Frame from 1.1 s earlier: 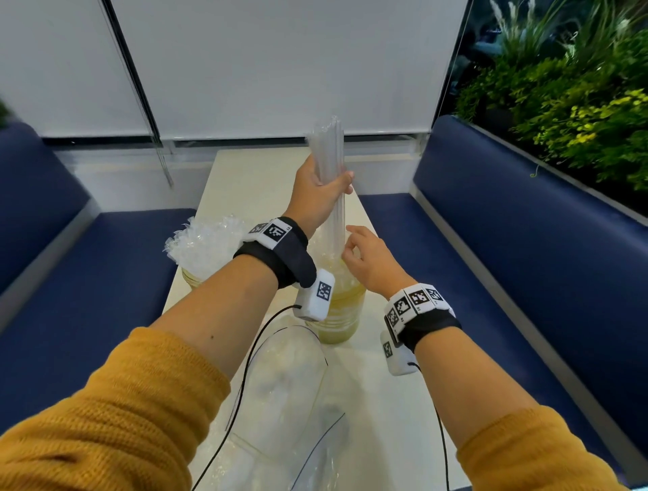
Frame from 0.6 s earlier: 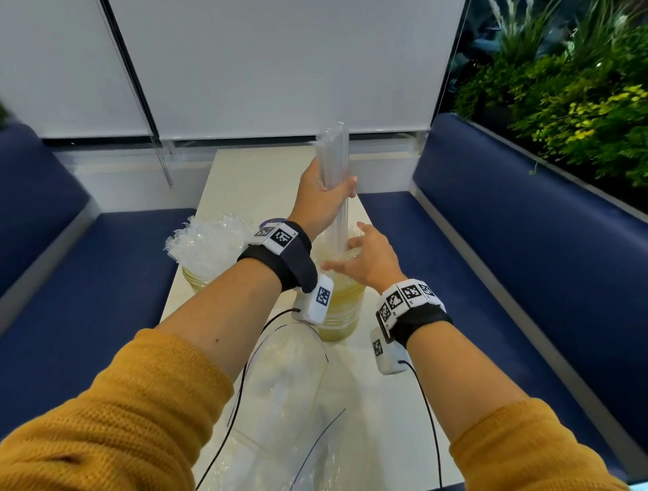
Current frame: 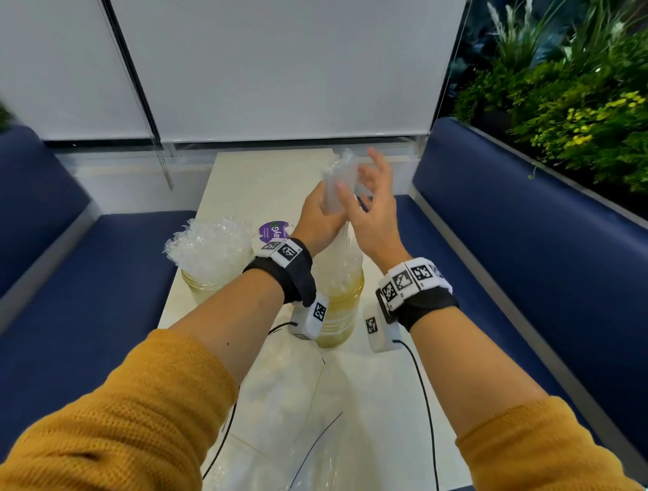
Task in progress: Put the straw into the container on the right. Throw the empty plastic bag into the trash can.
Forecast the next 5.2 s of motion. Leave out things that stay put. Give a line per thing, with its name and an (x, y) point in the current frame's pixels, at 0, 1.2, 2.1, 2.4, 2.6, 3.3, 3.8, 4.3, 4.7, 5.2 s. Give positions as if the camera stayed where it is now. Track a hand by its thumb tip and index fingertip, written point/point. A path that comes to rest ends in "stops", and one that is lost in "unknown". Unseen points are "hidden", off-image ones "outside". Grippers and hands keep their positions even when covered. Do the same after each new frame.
bundle of clear wrapped straws: (340, 197) (316, 245) hidden hidden hidden hidden hidden hidden hidden hidden
empty clear plastic zip bag: (287, 415) (287, 415) (287, 415) (287, 415) (287, 415) (234, 462) (245, 444) (207, 400) (214, 420) (209, 378)
left hand: (355, 205)/(347, 188) (351, 279)/(325, 230) (351, 286)/(316, 219) (346, 292)/(317, 222) (329, 257)/(307, 192) (185, 368)/(196, 354) (173, 389)/(202, 337) (302, 459)/(276, 358) (233, 399)/(218, 315) (178, 356)/(177, 332)
right hand: (341, 189)/(367, 157) (322, 237)/(320, 217) (332, 232)/(334, 224) (331, 233)/(332, 222) (325, 224)/(327, 213) (286, 423)/(290, 358) (333, 367)/(317, 368) (232, 354)/(236, 325) (238, 361)/(248, 323) (289, 345)/(287, 329)

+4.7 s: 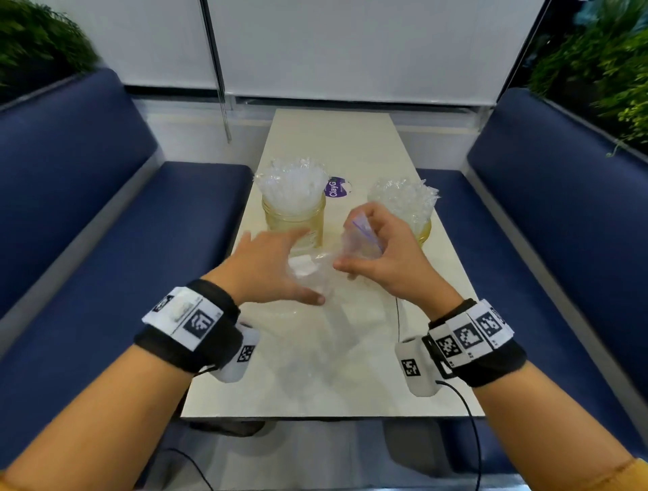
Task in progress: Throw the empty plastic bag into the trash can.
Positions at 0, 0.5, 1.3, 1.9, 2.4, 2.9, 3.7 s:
empty clear plastic zip bag: (322, 299) (315, 271) (314, 290) (307, 294) (296, 284) hidden hidden
left hand: (326, 295)/(310, 232) (281, 256)/(279, 238) (271, 265)/(280, 255) (278, 275)/(288, 255) (251, 233)/(263, 229) unknown
right hand: (337, 262)/(346, 233) (372, 262)/(370, 249) (383, 268)/(373, 258) (390, 243)/(371, 238) (334, 286)/(339, 279) unknown

